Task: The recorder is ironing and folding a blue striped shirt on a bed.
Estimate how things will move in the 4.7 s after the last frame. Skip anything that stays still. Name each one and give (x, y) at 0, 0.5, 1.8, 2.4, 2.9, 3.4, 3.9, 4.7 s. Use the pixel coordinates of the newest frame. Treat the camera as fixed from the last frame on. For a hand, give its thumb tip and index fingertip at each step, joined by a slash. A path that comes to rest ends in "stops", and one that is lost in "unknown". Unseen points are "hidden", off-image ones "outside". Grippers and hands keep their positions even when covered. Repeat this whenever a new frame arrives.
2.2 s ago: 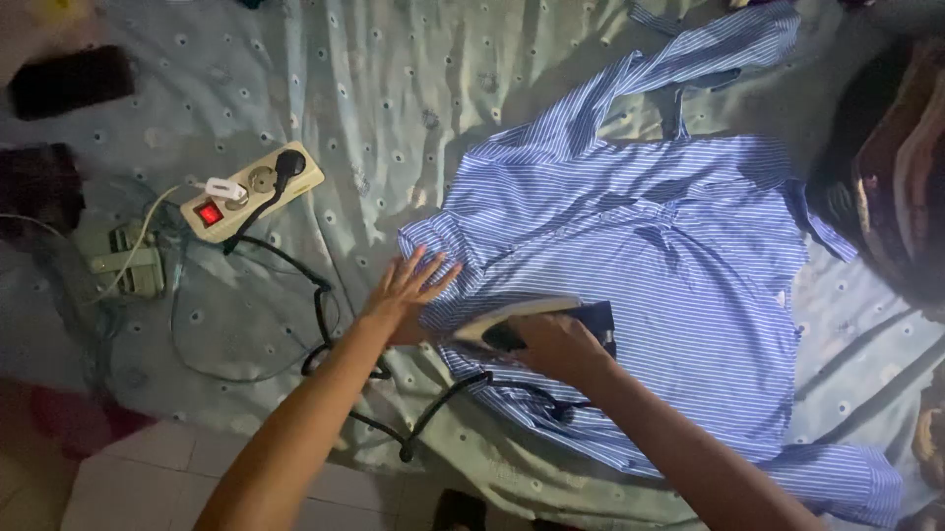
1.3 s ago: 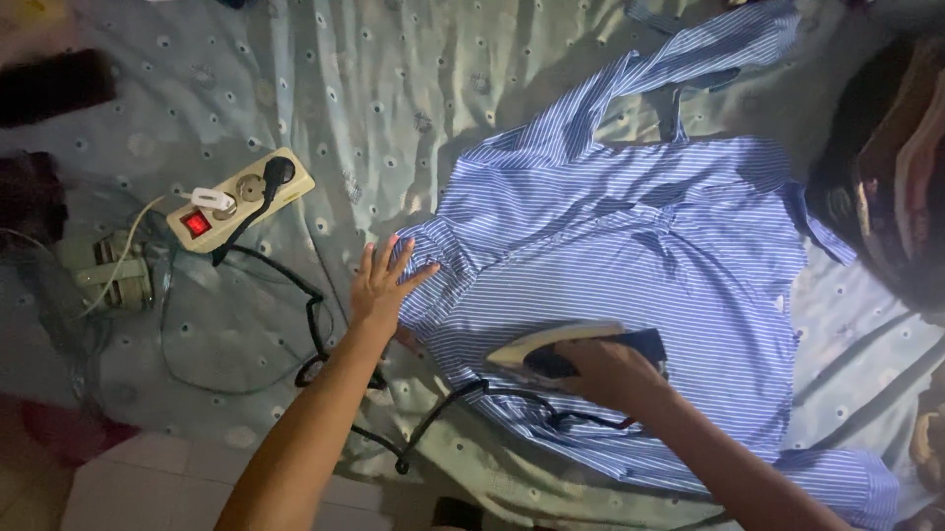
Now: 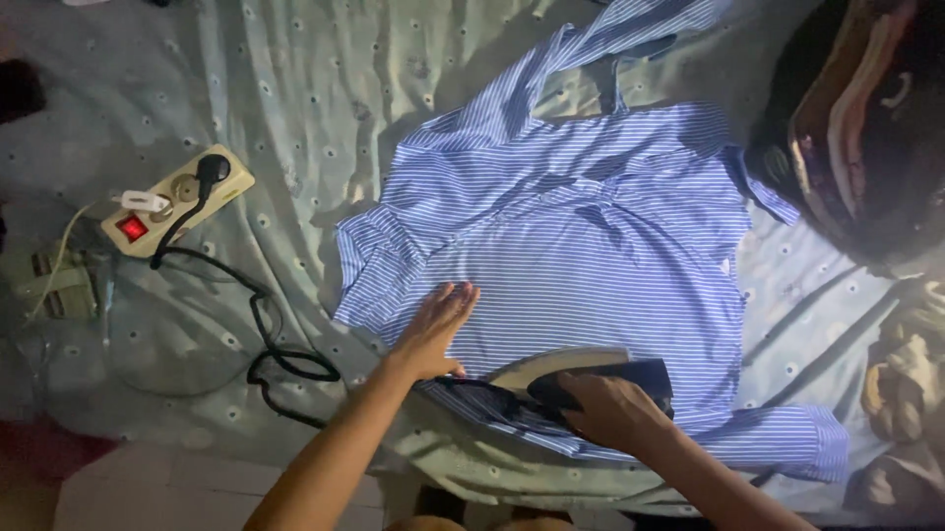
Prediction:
corded clothes iron: (583, 385) (634, 343) (698, 339) (718, 345) (734, 332) (688, 280) (678, 272) (674, 255)
left hand: (461, 372)/(478, 295) (436, 343)/(462, 276) (533, 332)/(549, 250) (539, 339)/(543, 246) (537, 333)/(542, 243) (528, 292)/(539, 219) (535, 303)/(538, 222) (527, 251)/(514, 201)
right hand: (567, 414)/(561, 383) (627, 355)/(634, 330) (697, 327)/(720, 322) (723, 337)/(746, 334) (728, 342)/(744, 321) (679, 283)/(690, 262) (677, 275)/(681, 256) (665, 257)/(675, 240)

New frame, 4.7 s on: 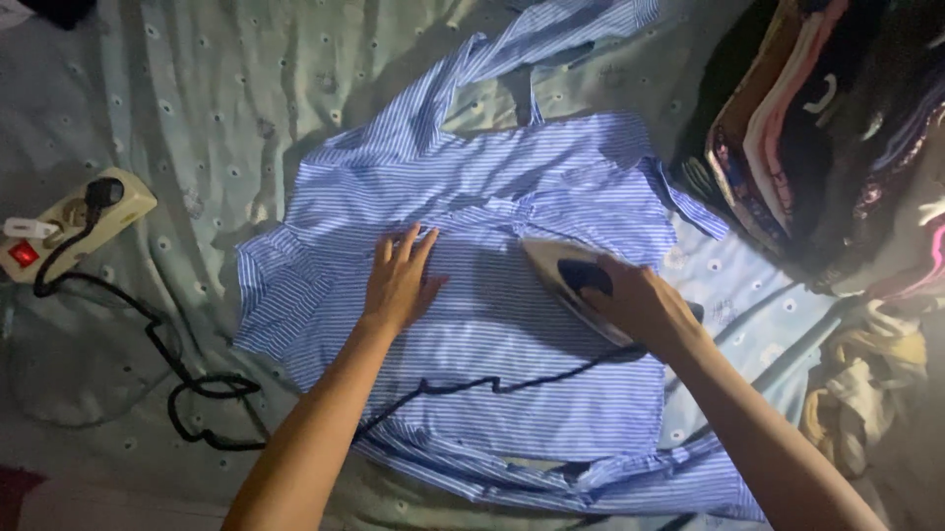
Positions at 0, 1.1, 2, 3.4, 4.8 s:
corded clothes iron: (595, 289) (547, 289) (551, 300) (617, 305) (553, 280)
left hand: (450, 281)/(435, 229) (467, 227)/(462, 210) (497, 206)/(488, 204) (543, 190)/(546, 179) (504, 212)/(498, 188)
right hand: (585, 292)/(598, 272) (536, 281)/(562, 272) (543, 301)/(562, 287) (609, 301)/(633, 296) (544, 276)/(566, 264)

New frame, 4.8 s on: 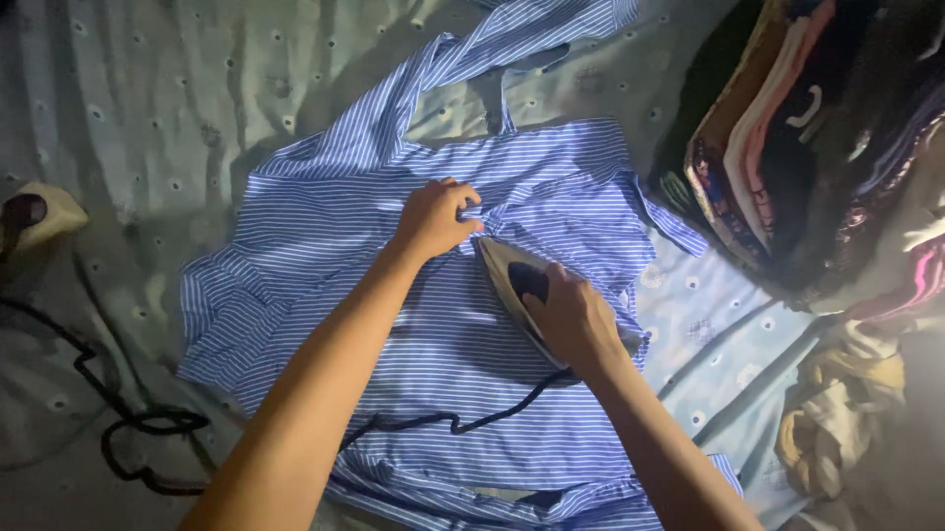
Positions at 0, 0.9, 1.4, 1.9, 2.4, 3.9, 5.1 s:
corded clothes iron: (534, 298) (539, 300) (539, 332) (513, 290) (467, 376) (405, 339) (421, 356)
blue striped shirt: (450, 288) (452, 286) (453, 285) (460, 291) (462, 301) stops
left hand: (483, 225)/(475, 200) (494, 212)/(484, 201) (467, 230)/(460, 206) (416, 247)/(403, 233) (340, 293)/(323, 290) (277, 421)/(270, 341) (326, 386)/(306, 318)
right hand: (525, 295)/(548, 280) (531, 298)/(557, 289) (527, 344)/(547, 316) (498, 292)/(508, 267) (441, 408)/(449, 376) (389, 347)/(402, 315) (404, 363)/(422, 336)

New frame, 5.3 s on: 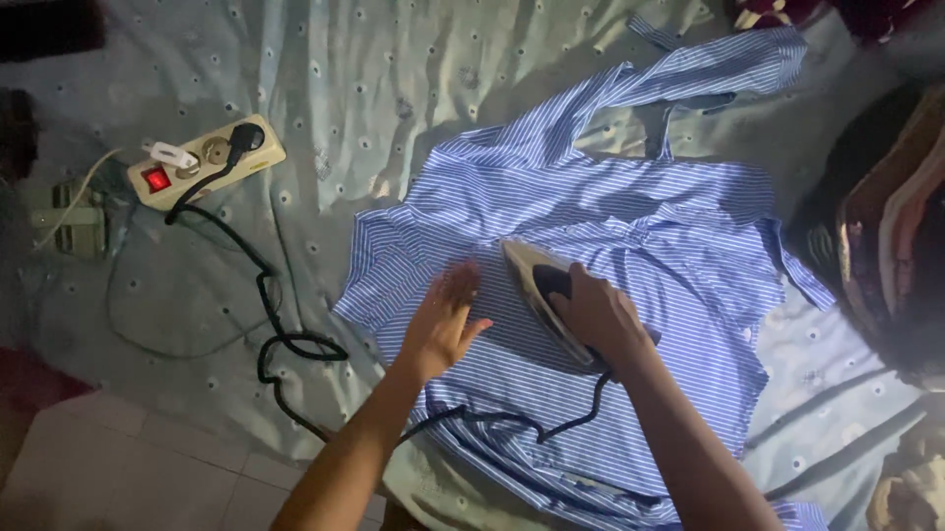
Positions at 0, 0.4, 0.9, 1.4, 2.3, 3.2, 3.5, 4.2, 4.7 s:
corded clothes iron: (561, 299) (582, 350) (676, 374) (745, 420) outside outside (944, 354) stops
left hand: (491, 324)/(478, 268) (496, 316)/(481, 265) (524, 316)/(514, 266) (529, 312)/(522, 264) (648, 280)/(650, 239) (603, 249)/(612, 226) (572, 235)/(570, 202) (556, 248)/(570, 228) (537, 261)/(557, 223)
right hand: (552, 295)/(573, 284) (573, 354)/(585, 332) (679, 358)/(711, 365) (749, 438)/(756, 404) outside (898, 326)/outside (731, 246)/(752, 222) (709, 304)/(705, 283) (611, 372)/(616, 339)

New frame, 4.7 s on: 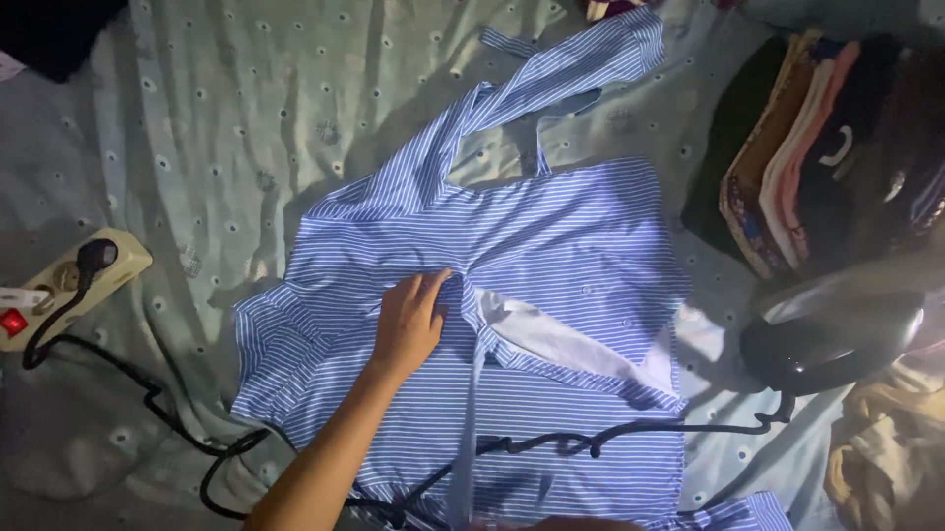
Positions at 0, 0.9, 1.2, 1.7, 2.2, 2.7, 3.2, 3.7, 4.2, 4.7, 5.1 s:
corded clothes iron: (839, 327) (839, 327) (839, 327) (839, 327) (858, 317) (606, 233) (614, 215) (611, 257) (658, 218) (671, 240) (645, 230)
left hand: (444, 312)/(452, 271) (430, 205)/(415, 179) (436, 200)/(415, 168) (473, 227)/(455, 187) (491, 232)/(473, 193) (445, 210)/(457, 171) (452, 234)/(450, 155) (454, 238)/(443, 150) (453, 242)/(443, 154) (454, 241)/(443, 159) (409, 234)/(398, 180)
right hand: (530, 421)/(530, 383) (575, 201)/(589, 166) (589, 199)/(607, 164) (822, 345)/(894, 408) (848, 366)/(901, 379) (604, 238)/(631, 210) (608, 205)/(623, 184) (600, 267)/(606, 235) (656, 192)/(682, 178) (679, 223)/(710, 209) (654, 228)/(686, 213)

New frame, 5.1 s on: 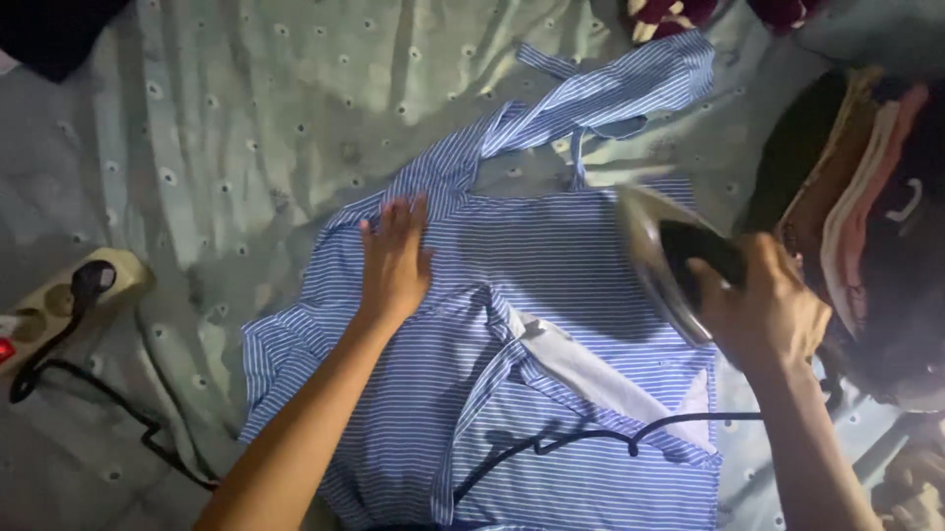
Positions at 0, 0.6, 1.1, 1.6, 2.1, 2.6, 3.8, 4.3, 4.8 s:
corded clothes iron: (694, 268) (554, 239) (515, 270) (460, 259) (400, 262) (389, 293) (405, 256) (477, 238) (571, 283)
left hand: (428, 252)/(419, 194) (402, 260)/(393, 217) (386, 266)/(383, 213) (333, 299)/(329, 254) (305, 296)/(294, 256) (300, 327)/(287, 285) (304, 312)/(290, 304) (380, 300)/(360, 256) (431, 279)/(417, 238)
right hand: (700, 264)/(736, 249) (552, 237)/(562, 193) (514, 276)/(521, 245) (465, 264)/(461, 228) (392, 268)/(390, 239) (395, 303)/(383, 276) (404, 265)/(409, 231) (474, 233)/(488, 197) (580, 268)/(606, 253)

